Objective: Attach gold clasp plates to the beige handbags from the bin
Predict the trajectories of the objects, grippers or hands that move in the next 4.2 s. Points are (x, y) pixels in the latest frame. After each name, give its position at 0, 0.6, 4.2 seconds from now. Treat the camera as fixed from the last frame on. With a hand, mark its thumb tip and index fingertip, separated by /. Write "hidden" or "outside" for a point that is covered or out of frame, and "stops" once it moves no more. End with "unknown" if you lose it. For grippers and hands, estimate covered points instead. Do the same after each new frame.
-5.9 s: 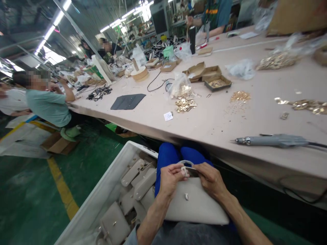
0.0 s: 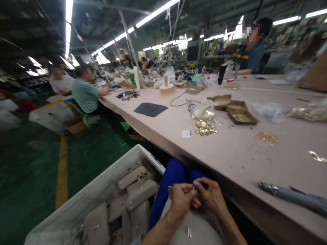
beige handbag: (192, 228) (197, 239) (184, 196)
left hand: (202, 191)/(200, 191) (197, 186)/(196, 191) (191, 176)/(190, 179)
right hand: (195, 181)/(195, 187) (194, 181)/(194, 186) (206, 140)/(206, 140)

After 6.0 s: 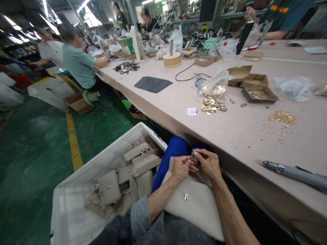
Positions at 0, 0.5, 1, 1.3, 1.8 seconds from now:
right hand: (195, 152)/(193, 152) (194, 154)/(193, 154) (195, 155)/(193, 153) (196, 156)/(193, 154) (208, 153)/(205, 148)

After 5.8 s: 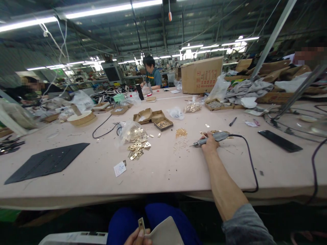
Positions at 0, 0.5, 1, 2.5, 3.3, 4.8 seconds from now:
gray corded electric screwdriver: (213, 138) (213, 139) (211, 154) outside (143, 242) outside
gold clasp backing plate: hidden hidden (142, 232) outside outside outside
right hand: (208, 131)/(210, 134) (208, 131)/(210, 134) (206, 140)/(208, 142) (131, 241)/(136, 242) outside/(137, 240) (152, 216)/(155, 221)

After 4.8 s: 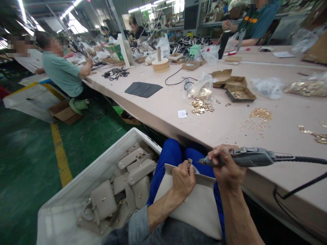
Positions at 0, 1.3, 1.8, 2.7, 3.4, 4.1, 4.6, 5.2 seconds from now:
beige handbag: (193, 203) (191, 203) (191, 203) (192, 204) (191, 205) (189, 204) (189, 203) (190, 195)
gray corded electric screwdriver: (240, 158) (219, 159) (231, 159) (218, 152) (199, 152) (198, 151) (198, 152) (207, 149)
right hand: (223, 149)/(222, 153) (199, 151)/(201, 156) (211, 150)/(213, 154) (200, 151)/(205, 150) (192, 160)/(194, 158) (192, 161)/(194, 158) (192, 161)/(194, 158) (196, 156)/(199, 155)

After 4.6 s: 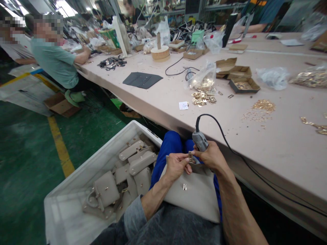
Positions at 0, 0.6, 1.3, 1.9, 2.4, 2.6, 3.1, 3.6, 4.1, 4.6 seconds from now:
beige handbag: (190, 191) (191, 183) (196, 175) (196, 171) (195, 170) (195, 170) (194, 176) (194, 190) stops
gray corded electric screwdriver: (200, 143) (209, 140) (306, 131) (297, 130) (300, 132) (300, 132) (300, 135) (248, 148) (228, 151) (218, 154)
gold clasp backing plate: (191, 156) (190, 153) (189, 151) (189, 149) (188, 149) (188, 149) (188, 151) (190, 155) (190, 157) (191, 159)
left hand: (193, 158)/(195, 158) (192, 154)/(192, 156) (194, 152)/(192, 156) (192, 150)/(190, 153) (191, 150)/(189, 152) (191, 150)/(189, 152) (192, 151)/(191, 154) (191, 157)/(193, 158) (192, 160)/(194, 162) (192, 161)/(195, 166)
right hand: (193, 152)/(195, 149) (198, 147)/(201, 145) (307, 116)/(311, 124) (302, 117)/(301, 126) (303, 118)/(303, 125) (304, 119)/(304, 125) (307, 119)/(307, 126) (228, 136)/(231, 142) (208, 140)/(210, 146) (196, 146)/(199, 149)

